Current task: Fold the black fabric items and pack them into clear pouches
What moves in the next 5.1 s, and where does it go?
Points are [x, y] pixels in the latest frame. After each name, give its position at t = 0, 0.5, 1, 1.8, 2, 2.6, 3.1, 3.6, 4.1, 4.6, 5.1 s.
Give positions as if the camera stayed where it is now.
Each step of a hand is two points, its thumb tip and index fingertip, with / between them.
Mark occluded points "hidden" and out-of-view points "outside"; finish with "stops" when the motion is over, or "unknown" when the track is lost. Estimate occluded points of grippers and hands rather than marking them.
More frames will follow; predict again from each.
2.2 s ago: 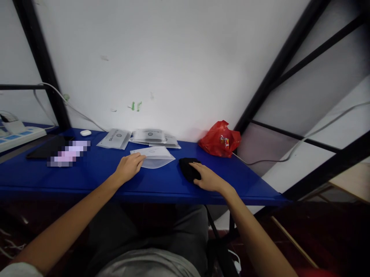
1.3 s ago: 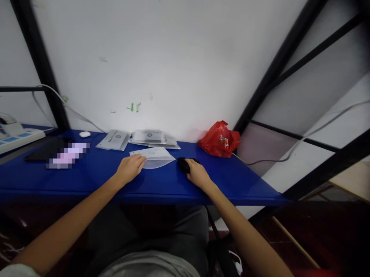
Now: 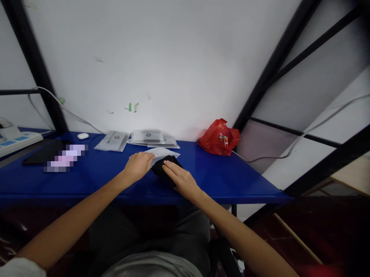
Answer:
frosted clear pouch with logo: [160, 155] [156, 155] [160, 159] [158, 163] [159, 163] [157, 162] [147, 163] [150, 163] [149, 161] [152, 164] [155, 157]
left hand: [153, 158]/[153, 163] [161, 163]/[163, 166] [153, 167]/[159, 165] [148, 177]/[153, 171] [144, 178]/[152, 173] [145, 165]/[147, 170] [136, 163]/[139, 163] [144, 164]/[148, 166] [137, 159]/[140, 163] [142, 165]/[144, 167] [141, 160]/[143, 163]
right hand: [176, 179]/[160, 166] [167, 175]/[157, 165] [162, 168]/[155, 158] [166, 183]/[162, 172] [166, 185]/[163, 176] [154, 171]/[152, 167] [151, 165]/[149, 167] [149, 166]/[147, 166] [160, 168]/[157, 169] [163, 168]/[159, 167] [172, 163]/[170, 164]

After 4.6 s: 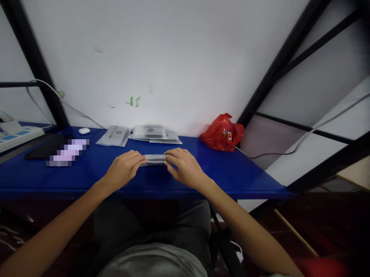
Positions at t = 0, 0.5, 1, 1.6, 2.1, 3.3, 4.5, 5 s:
frosted clear pouch with logo: [155, 159] [157, 153] [156, 154] [156, 154] [155, 154] [174, 136] [179, 136] [179, 136]
left hand: [145, 160]/[147, 162] [143, 155]/[146, 158] [132, 161]/[131, 157] [131, 162]/[131, 156] [137, 155]/[136, 160] [171, 135]/[172, 131] [152, 158]/[150, 153] [149, 158]/[150, 154]
right hand: [167, 163]/[162, 163] [175, 159]/[173, 159] [181, 164]/[181, 159] [182, 164]/[181, 159] [175, 159]/[174, 164] [178, 136]/[177, 132] [175, 163]/[174, 158] [175, 164]/[175, 159]

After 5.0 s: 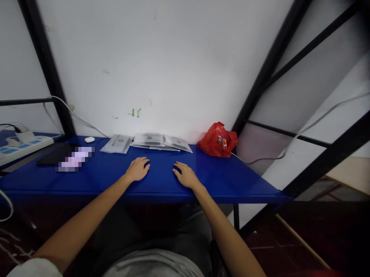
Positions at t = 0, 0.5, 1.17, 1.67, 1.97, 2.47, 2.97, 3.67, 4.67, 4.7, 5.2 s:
frosted clear pouch with logo: [117, 144] [117, 143] [117, 143] [117, 144] [122, 150] [134, 163] [151, 164] [150, 160] [155, 160] stops
left hand: [149, 164]/[149, 161] [134, 154]/[133, 151] [127, 151]/[126, 150] [127, 151]/[128, 149] unknown
right hand: [174, 169]/[173, 164] [174, 170]/[174, 165] [174, 170]/[174, 165] [175, 170]/[174, 165] [175, 170]/[174, 165] [174, 170]/[173, 165] [172, 172]/[169, 167] [172, 168]/[170, 169] [177, 168]/[174, 168] [177, 168]/[174, 169] [169, 168]/[166, 170]

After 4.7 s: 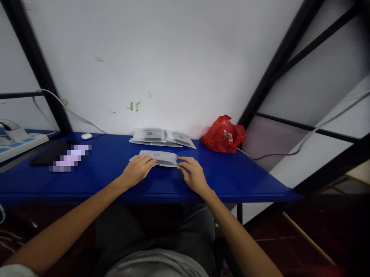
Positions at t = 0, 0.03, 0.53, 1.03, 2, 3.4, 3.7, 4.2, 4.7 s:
frosted clear pouch with logo: [156, 158] [156, 158] [157, 159] [157, 160] [161, 166] [118, 160] [106, 158] stops
left hand: [154, 165]/[156, 164] [154, 165]/[156, 164] [156, 166]/[156, 166] [157, 175]/[159, 171] [155, 157]/[153, 164] [139, 164]/[139, 163] [130, 159]/[131, 157] [150, 158]/[146, 152] [150, 155]/[150, 151]
right hand: [180, 166]/[176, 167] [180, 167]/[176, 167] [171, 167]/[168, 169] [178, 159]/[177, 158] unknown

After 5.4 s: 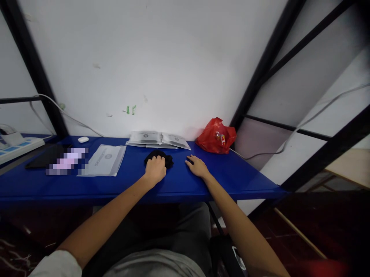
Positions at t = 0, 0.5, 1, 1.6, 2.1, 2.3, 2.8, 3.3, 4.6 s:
black fabric item: [159, 159] [164, 159] [154, 164] [162, 163] [166, 164] [165, 164] [162, 169] [163, 162] [163, 165]
left hand: [164, 166]/[163, 163] [156, 149]/[153, 149] [147, 163]/[142, 161] [137, 155]/[139, 152] [146, 163]/[146, 158] [145, 161]/[144, 159] [147, 160]/[144, 163] [147, 169]/[145, 165] [148, 163]/[143, 156]

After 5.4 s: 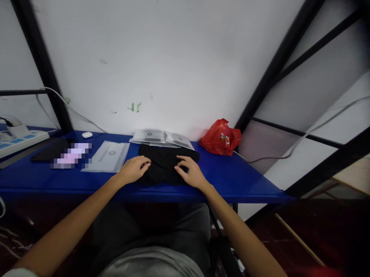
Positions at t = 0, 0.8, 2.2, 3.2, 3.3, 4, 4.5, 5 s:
black fabric item: [164, 164] [161, 163] [160, 166] [162, 166] [162, 168] [154, 166] [166, 168] [157, 165]
left hand: [150, 164]/[151, 163] [140, 166]/[134, 171] [134, 170]/[135, 173] [143, 168]/[139, 164] [144, 171]/[138, 166] [131, 150]/[128, 149] [156, 167]/[156, 168] [142, 159]/[136, 162]
right hand: [177, 167]/[177, 168] [181, 167]/[183, 174] [181, 171]/[177, 170] [182, 163]/[183, 157] [184, 162]/[185, 156] [184, 161]/[182, 157] [179, 161]/[177, 156] [155, 169]/[152, 164]

